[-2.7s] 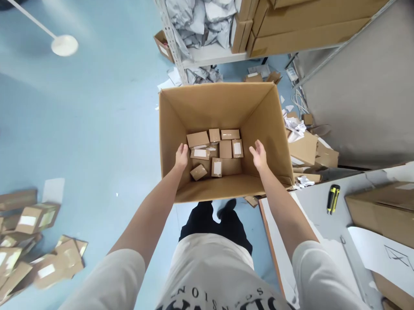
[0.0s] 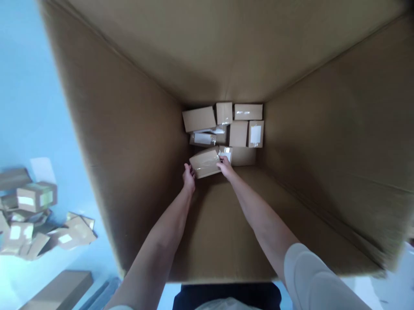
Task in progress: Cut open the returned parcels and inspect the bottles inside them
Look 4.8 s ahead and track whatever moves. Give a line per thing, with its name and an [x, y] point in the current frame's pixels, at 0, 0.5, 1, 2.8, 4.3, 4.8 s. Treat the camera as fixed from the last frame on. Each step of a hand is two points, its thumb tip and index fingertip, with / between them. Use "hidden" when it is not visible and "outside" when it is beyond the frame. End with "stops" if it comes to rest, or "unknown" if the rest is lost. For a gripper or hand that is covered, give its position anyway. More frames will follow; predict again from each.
small taped cardboard parcel: [206, 163] outside hidden outside outside outside
right hand: [216, 163]/[217, 155] outside/[368, 237] unknown

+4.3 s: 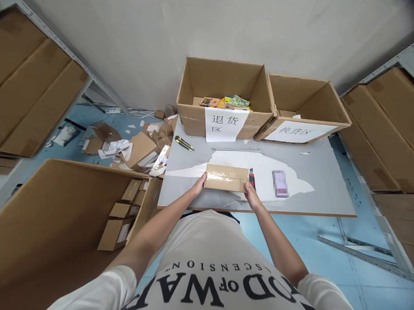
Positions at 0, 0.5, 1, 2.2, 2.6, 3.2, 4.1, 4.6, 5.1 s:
left hand: [204, 173]/[213, 170] [206, 176]/[211, 172] [212, 189]/[212, 184] [212, 186]/[209, 176] unknown

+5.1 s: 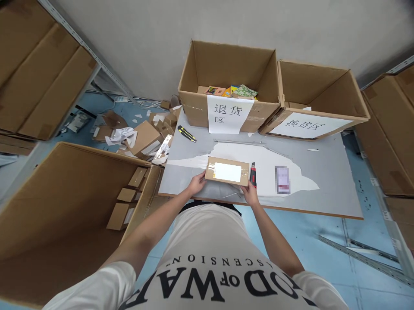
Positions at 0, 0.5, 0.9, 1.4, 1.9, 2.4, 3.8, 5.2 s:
red and black utility knife: [253, 175] [253, 175] [253, 175] [253, 175] [253, 175] [253, 175] [253, 175] [249, 157]
left hand: [209, 181]/[209, 170] [207, 176]/[209, 171] [207, 171]/[208, 169] [211, 175]/[210, 168] [205, 179]/[205, 172] [207, 181]/[208, 177] [211, 171]/[208, 163] [221, 188]/[222, 174]
right hand: [241, 187]/[243, 177] [243, 181]/[242, 178] [245, 174]/[243, 179] [244, 171]/[243, 177] [247, 182]/[247, 177] [240, 186]/[238, 184] [248, 170]/[246, 171] [253, 166]/[249, 154]

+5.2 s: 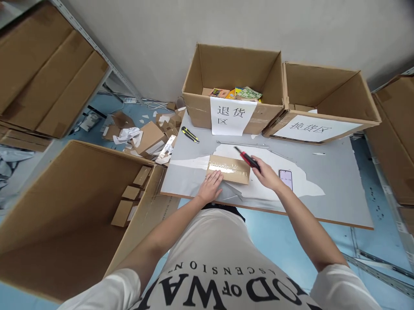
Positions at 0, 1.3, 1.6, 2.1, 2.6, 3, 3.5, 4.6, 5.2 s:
red and black utility knife: [249, 159] [218, 165] [218, 167] [219, 168] [222, 169] [230, 171] [255, 174] [270, 183] [271, 188]
left hand: [221, 190]/[223, 176] [222, 196]/[224, 175] stops
right hand: [255, 168]/[251, 157] [231, 170]/[220, 164] [231, 172]/[220, 165] [229, 171]/[219, 165] [230, 172]/[220, 166] [240, 174]/[228, 169] [268, 177]/[251, 172] [287, 191]/[271, 181] [268, 194]/[268, 185]

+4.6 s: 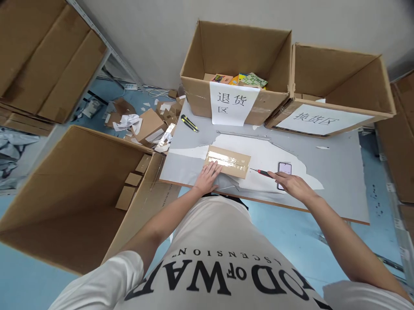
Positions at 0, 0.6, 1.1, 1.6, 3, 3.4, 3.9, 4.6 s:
red and black utility knife: [266, 174] [262, 179] [257, 177] [258, 177] [272, 193] [259, 182] [253, 179] [260, 142]
left hand: [218, 187]/[221, 167] [224, 176]/[224, 153] [224, 176]/[225, 151] [225, 175]/[225, 150] [226, 175]/[225, 149] [216, 150]/[218, 143] [214, 147]/[214, 146] [214, 168]/[214, 166]
right hand: [284, 184]/[269, 173] [264, 185]/[266, 177] [259, 183]/[262, 175] [259, 184]/[261, 176] [276, 198]/[274, 189] [257, 185]/[258, 182] [252, 181]/[251, 178] [259, 145]/[258, 143]

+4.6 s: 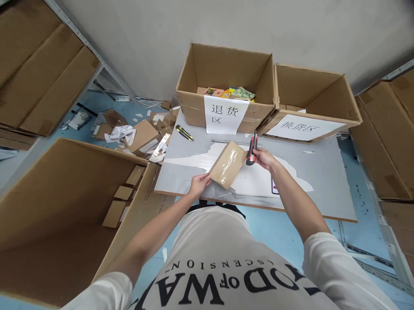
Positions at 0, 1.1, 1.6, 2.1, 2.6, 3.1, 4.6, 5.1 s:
red and black utility knife: [252, 149] [251, 190] [247, 187] [254, 152] [252, 152] [258, 177] [259, 189] [257, 180]
left hand: [211, 176]/[211, 173] [222, 150]/[221, 144] [221, 148]/[222, 148] [208, 166]/[206, 164] [206, 170]/[204, 166] [221, 177]/[221, 152] [223, 179]/[222, 155] [224, 174]/[221, 155]
right hand: [251, 151]/[251, 150] [250, 193]/[248, 191] [247, 188]/[246, 187] [253, 154]/[252, 153] [252, 154]/[251, 154] [259, 178]/[257, 178] [262, 192]/[259, 193] [255, 188]/[258, 181]

